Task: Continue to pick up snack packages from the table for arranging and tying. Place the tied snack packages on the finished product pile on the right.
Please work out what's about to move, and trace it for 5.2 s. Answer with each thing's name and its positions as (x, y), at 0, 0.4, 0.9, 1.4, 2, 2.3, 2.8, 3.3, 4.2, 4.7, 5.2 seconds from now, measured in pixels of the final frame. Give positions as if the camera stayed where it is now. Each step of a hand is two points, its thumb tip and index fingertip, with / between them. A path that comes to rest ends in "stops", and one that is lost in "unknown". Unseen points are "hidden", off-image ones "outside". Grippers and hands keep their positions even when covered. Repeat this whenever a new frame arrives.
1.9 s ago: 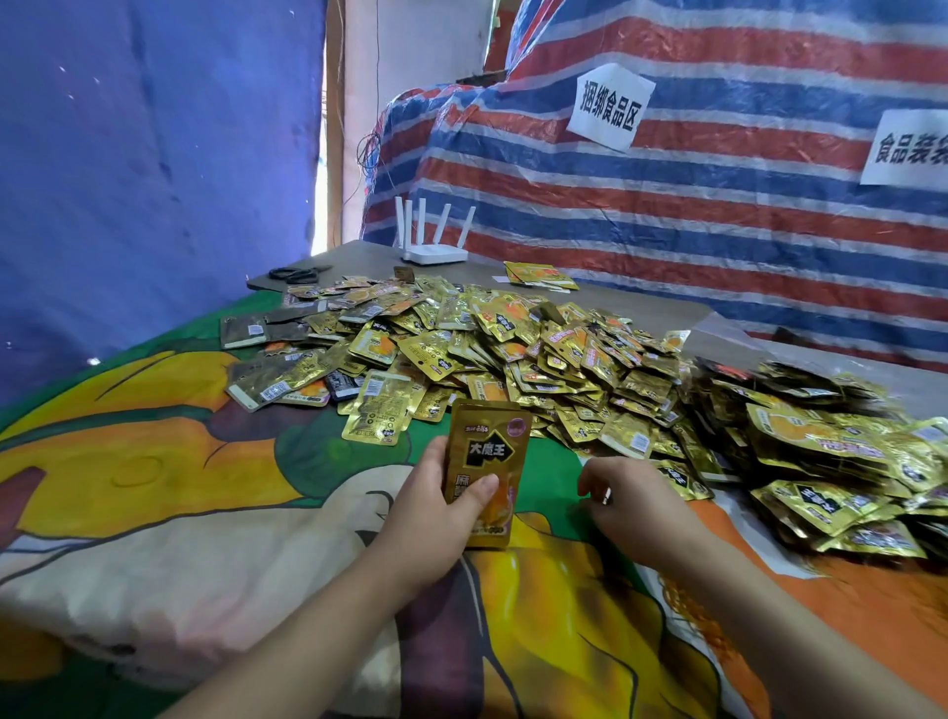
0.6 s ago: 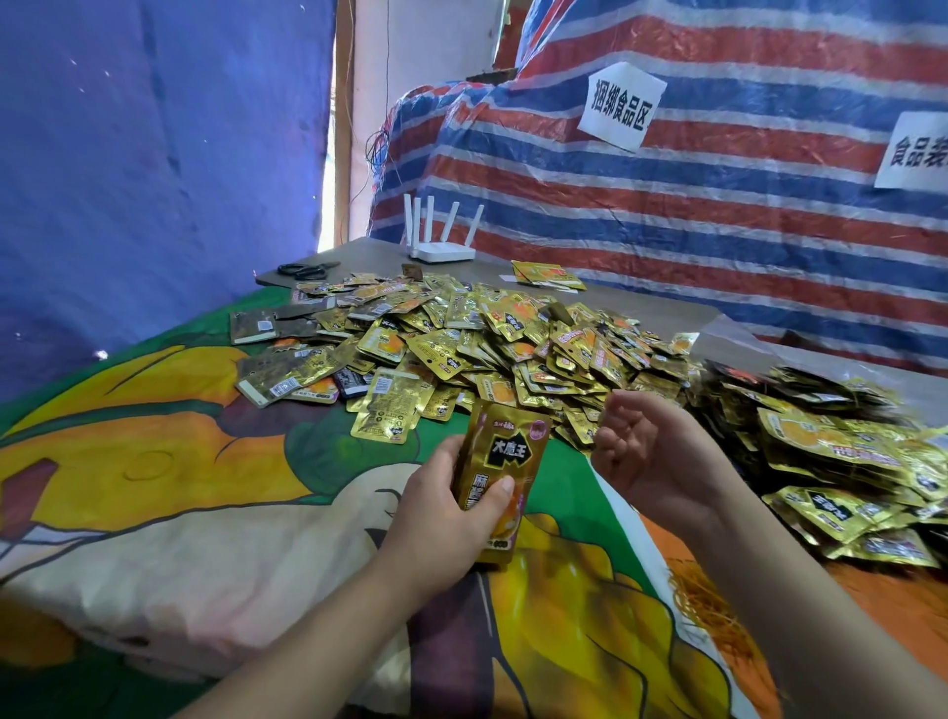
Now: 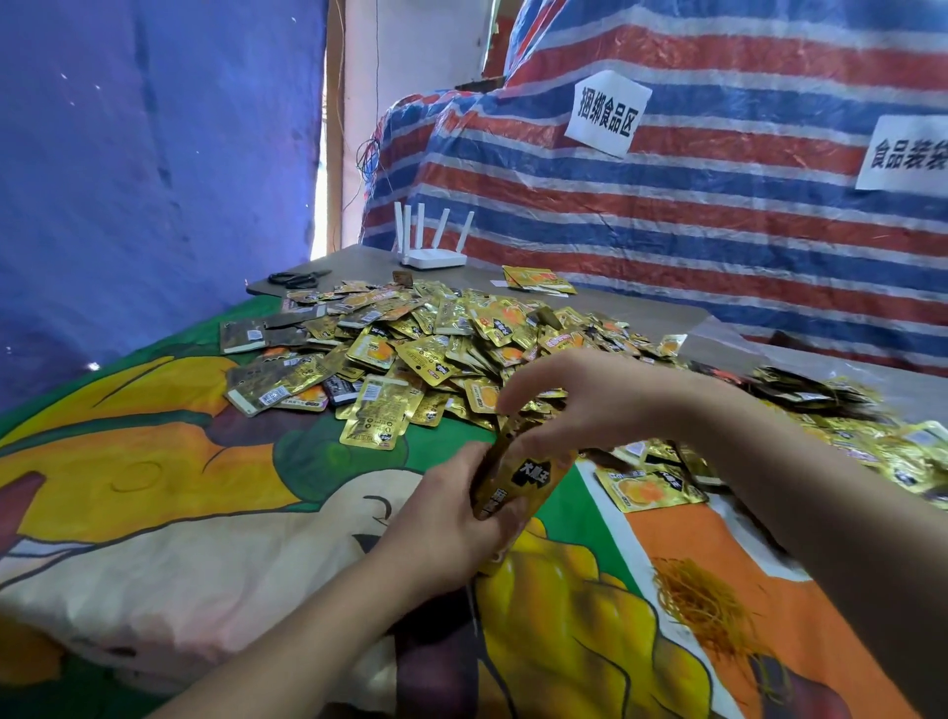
bundle of gold snack packets: (521, 477) (494, 462) (488, 468) (513, 474) (633, 430) (832, 378) (843, 402) stops
bundle of gold snack packets with barcode: hidden hidden hidden hidden hidden hidden hidden hidden (396, 404) (386, 405) (409, 390)
thin yellow rubber band: (511, 426) (506, 450) (507, 455) hidden hidden hidden hidden hidden hidden hidden hidden
left hand: (532, 500)/(521, 466) (496, 460)/(469, 425) (500, 465)/(473, 443) (526, 467)/(499, 444) (650, 413)/(600, 415) (610, 357)/(595, 381) (572, 452)/(560, 451) (512, 432)/(499, 430) (405, 428)/(374, 386) (401, 406)/(359, 367) (394, 407)/(385, 388)
right hand: (509, 445)/(489, 413) (506, 454)/(524, 448) (531, 468)/(530, 444) (538, 456)/(543, 435) (660, 415)/(634, 420) (847, 372)/(846, 383) (859, 407)/(883, 427) (807, 369)/(799, 376) (620, 457)/(591, 419) (560, 410)/(561, 417) (604, 336)/(608, 339)

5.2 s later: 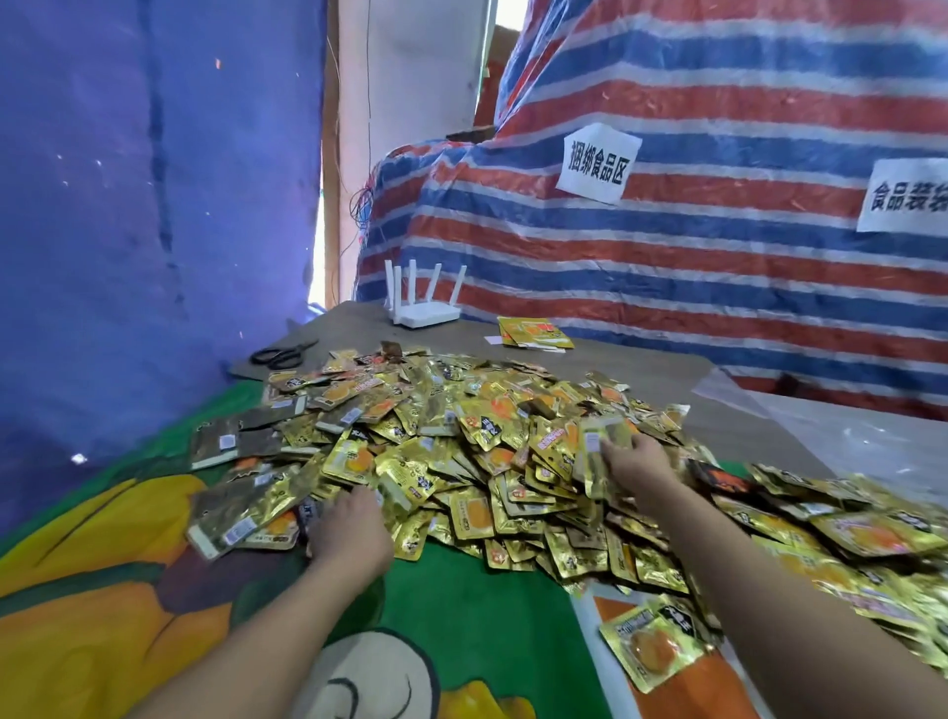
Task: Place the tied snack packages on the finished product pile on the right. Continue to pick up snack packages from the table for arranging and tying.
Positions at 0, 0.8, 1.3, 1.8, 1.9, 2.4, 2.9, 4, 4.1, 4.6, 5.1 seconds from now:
bundle of gold snack packets with barcode: (388, 511) (373, 553) (401, 532) (434, 482) (434, 484) (409, 481) (383, 537) (485, 629) (487, 634) (483, 659) (486, 662)
left hand: (371, 536)/(362, 510) (374, 579)/(355, 495) (407, 556)/(394, 515) (424, 502)/(418, 465) (419, 507)/(417, 462) (406, 504)/(382, 473) (402, 548)/(392, 530) (491, 689)/(451, 580) (486, 686)/(466, 600) (491, 698)/(469, 629) (499, 704)/(482, 626)
right hand: (599, 442)/(603, 444) (589, 459)/(600, 458) (592, 503)/(592, 499) (557, 449)/(549, 443) (553, 454)/(543, 447) (551, 463)/(548, 454) (534, 473)/(531, 460) (459, 667)/(484, 616) (467, 668)/(487, 622) (606, 641)/(607, 655) outside

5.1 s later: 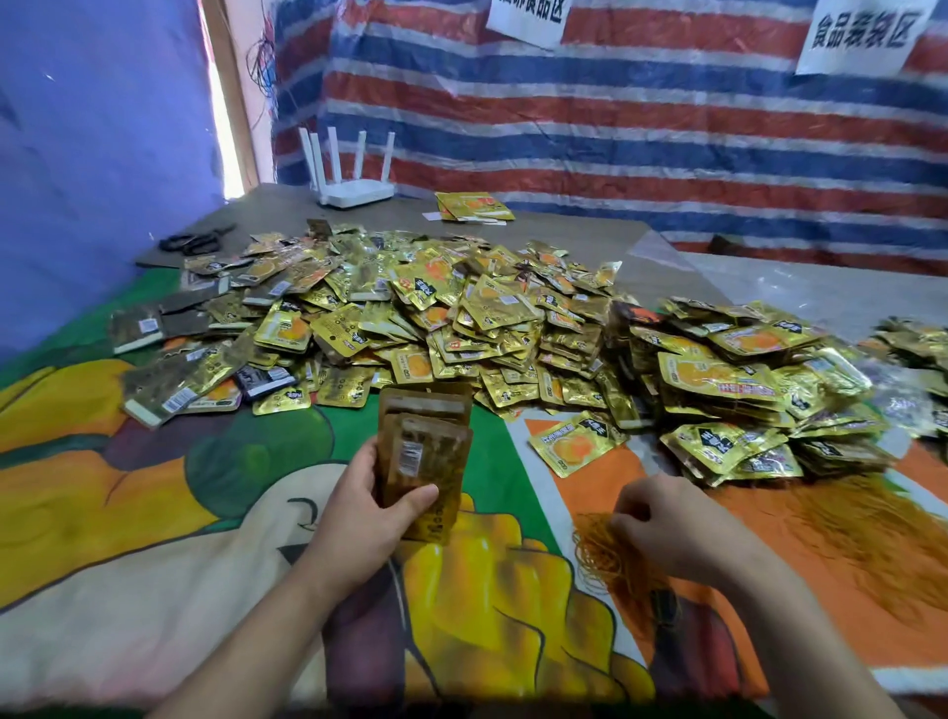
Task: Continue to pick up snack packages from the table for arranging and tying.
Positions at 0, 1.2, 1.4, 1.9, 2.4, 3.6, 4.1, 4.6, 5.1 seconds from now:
thin yellow rubber band: (613, 531) (627, 515) (631, 504) (568, 462) (509, 493) (392, 402) (426, 445) (412, 468) hidden
left hand: (436, 491)/(418, 437) (435, 490)/(414, 440) (435, 489)/(414, 441) (430, 481)/(410, 443) (439, 491)/(415, 449) (449, 488)/(428, 450) (433, 466)/(410, 424) (433, 483)/(415, 453) (442, 476)/(419, 438)
right hand: (607, 512)/(618, 525) (626, 509)/(628, 524) (634, 490)/(630, 490) (567, 469)/(562, 457) (506, 496)/(500, 493) (371, 427)/(382, 375) (419, 439)/(425, 420) (411, 465)/(398, 448) (459, 426)/(465, 419)

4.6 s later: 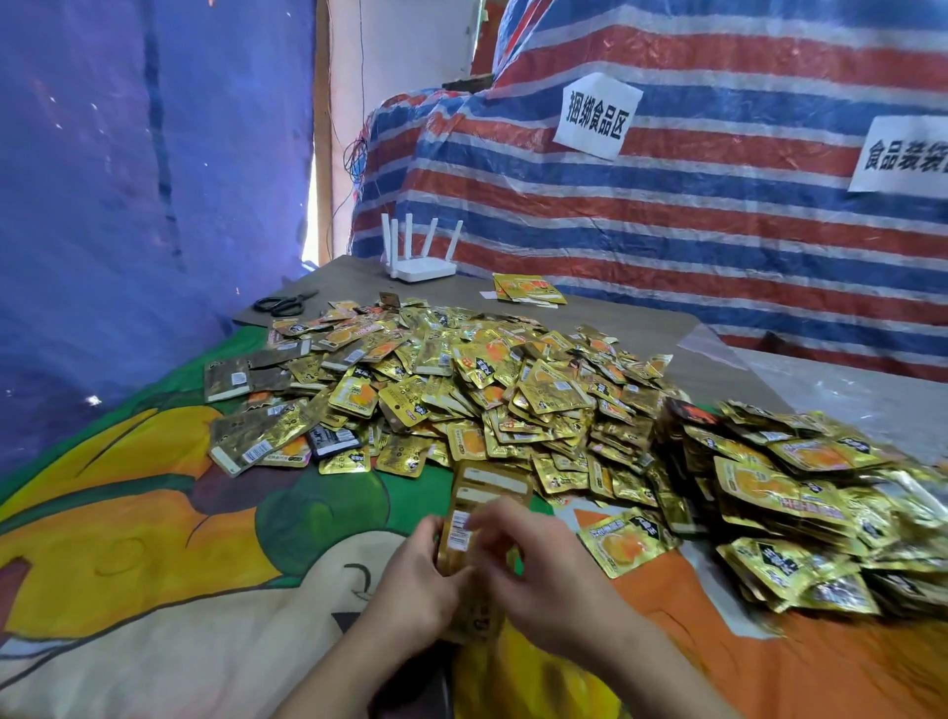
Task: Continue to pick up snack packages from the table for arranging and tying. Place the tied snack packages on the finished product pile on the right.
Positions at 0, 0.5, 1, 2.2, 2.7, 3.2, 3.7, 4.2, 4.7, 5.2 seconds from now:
bundle of gold snack packets with barcode: (477, 541) (484, 544) (521, 516) (841, 410) (807, 424) stops
left hand: (485, 567)/(470, 534) (497, 562)/(477, 520) (540, 513)/(515, 484) (593, 476)/(581, 484) (586, 487)/(576, 497) (510, 465)/(501, 474) (484, 391)/(496, 383) (477, 380)/(472, 343) (482, 361)/(470, 348) (480, 380)/(468, 367)
right hand: (473, 548)/(463, 530) (518, 513)/(523, 506) (531, 513)/(513, 517) (827, 403)/(846, 421) (833, 405)/(859, 440) (595, 478)/(593, 482) (563, 401)/(552, 381) (545, 407)/(543, 382) (559, 408)/(543, 384) (543, 402)/(534, 373)

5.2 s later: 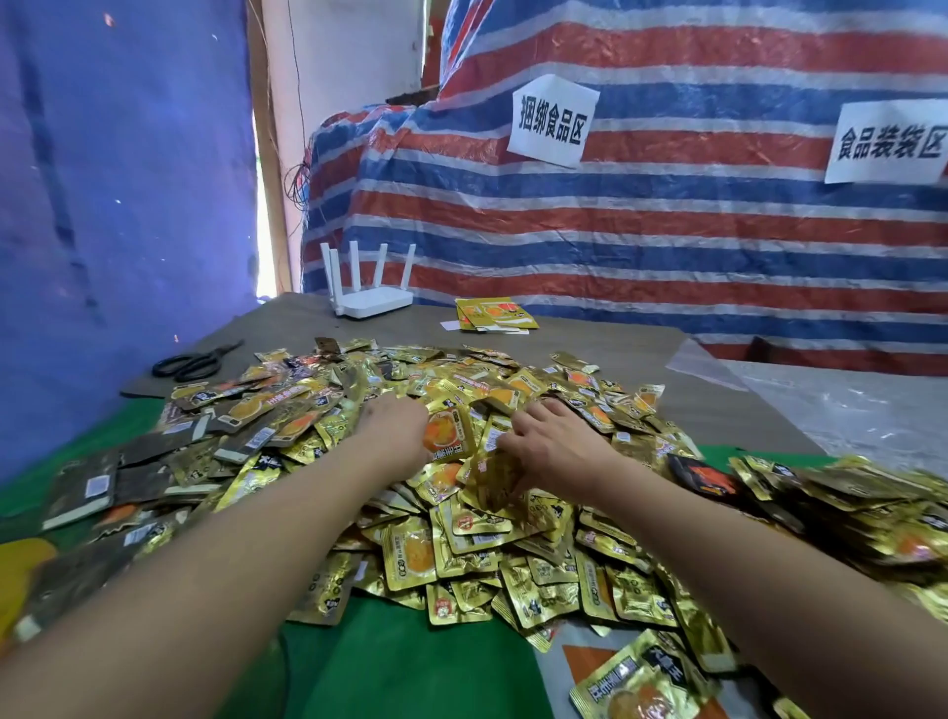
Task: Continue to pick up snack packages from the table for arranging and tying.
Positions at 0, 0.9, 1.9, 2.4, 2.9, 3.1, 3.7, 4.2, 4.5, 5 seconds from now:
bundle of gold and orange snack packets: (441, 430) (364, 547) (448, 452) (316, 566) (323, 644) (387, 683) outside outside outside outside
left hand: (429, 453)/(412, 437) (327, 570)/(348, 544) (403, 448)/(432, 428) (296, 570)/(323, 545) (352, 653)/(335, 599) (396, 693)/(357, 629) outside/(387, 709) outside outside outside
right hand: (512, 478)/(498, 438) (528, 599)/(516, 585) (520, 477)/(494, 465) (496, 482)/(487, 470) (448, 560)/(455, 526) (435, 611)/(431, 580) outside outside outside outside

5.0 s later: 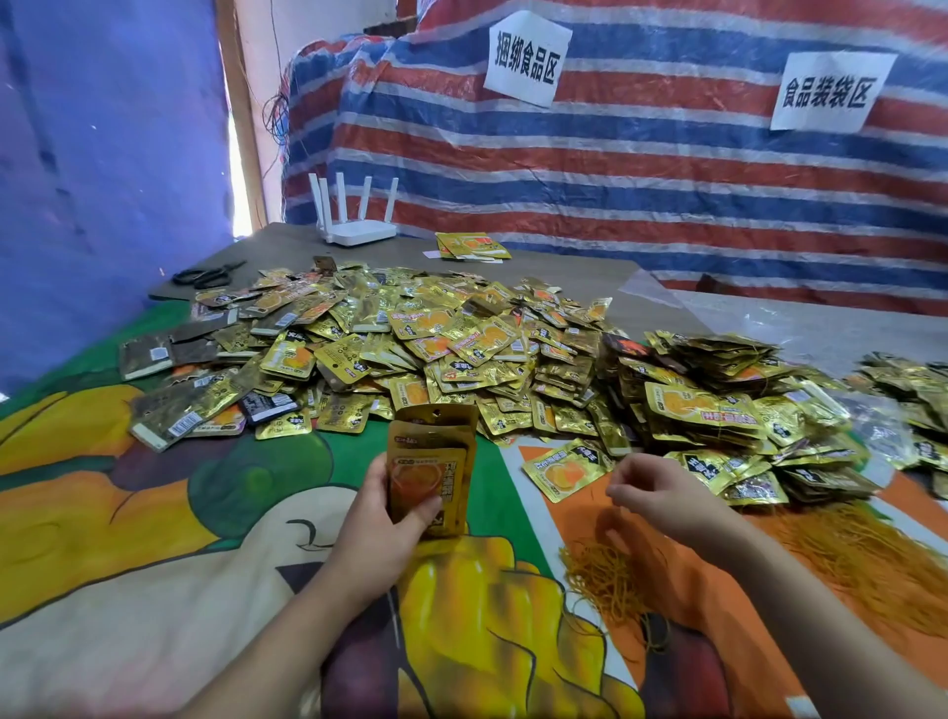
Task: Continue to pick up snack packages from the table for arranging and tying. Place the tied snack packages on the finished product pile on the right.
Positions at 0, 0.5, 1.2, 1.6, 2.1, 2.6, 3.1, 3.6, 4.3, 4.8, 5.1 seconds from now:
bundle of gold and orange snack packets: (430, 471) (433, 471) (447, 476) (415, 451) (434, 463) (453, 446) (560, 430) (697, 317) (650, 323) (626, 351) (625, 351)
thin yellow rubber band: (610, 500) (594, 460) (418, 449) (433, 445) (453, 451) hidden hidden hidden hidden hidden hidden
left hand: (436, 500)/(417, 457) (437, 499)/(418, 456) (455, 495)/(450, 456) (417, 462)/(408, 439) (439, 476)/(429, 450) (461, 460)/(448, 435) (565, 438)/(558, 402) (533, 392)/(515, 375) (477, 420)/(480, 411) (476, 430)/(479, 420) (479, 437)/(485, 431)
right hand: (608, 490)/(611, 499) (604, 461)/(599, 447) (413, 469)/(413, 415) (423, 450)/(437, 409) (464, 432)/(473, 433) (467, 435)/(454, 438) (556, 425)/(557, 411) (702, 301)/(710, 315) (640, 310)/(656, 305) (648, 349)/(627, 323) (655, 358)/(626, 328)

